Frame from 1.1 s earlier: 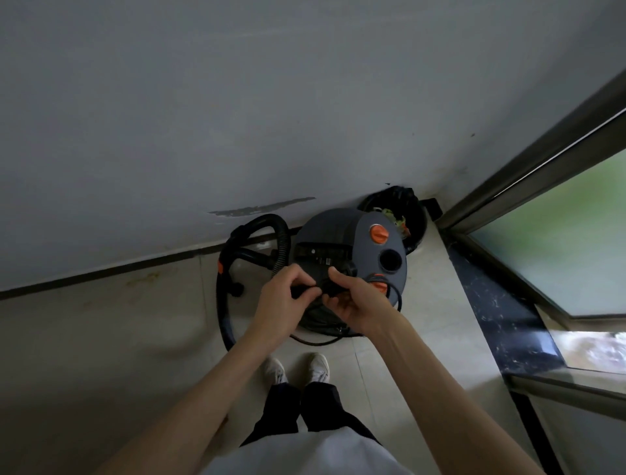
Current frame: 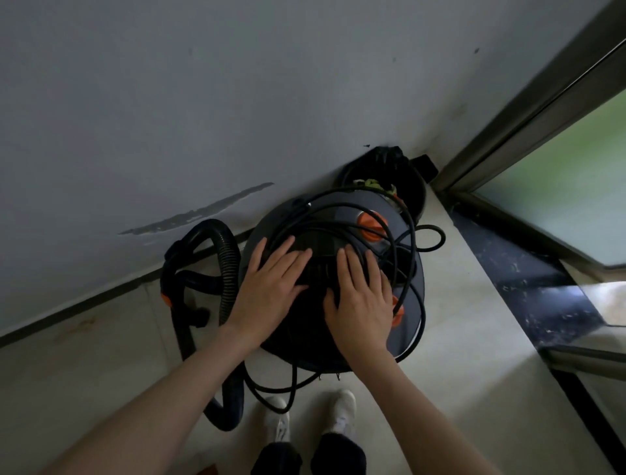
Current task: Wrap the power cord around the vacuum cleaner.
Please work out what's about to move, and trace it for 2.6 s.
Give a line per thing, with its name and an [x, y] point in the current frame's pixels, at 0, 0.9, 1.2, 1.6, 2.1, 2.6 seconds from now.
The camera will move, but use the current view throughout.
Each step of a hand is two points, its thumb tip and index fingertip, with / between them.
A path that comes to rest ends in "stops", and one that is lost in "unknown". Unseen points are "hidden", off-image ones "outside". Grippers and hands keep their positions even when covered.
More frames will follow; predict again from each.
grey canister vacuum cleaner with hose: [331, 279] [550, 428] outside outside outside outside
black power cord: [337, 257] [561, 406] outside outside outside outside
left hand: [302, 286]/[304, 252] [514, 445]/[517, 402] outside outside outside outside
right hand: [328, 288]/[344, 254] [570, 442]/[553, 389] outside outside outside outside

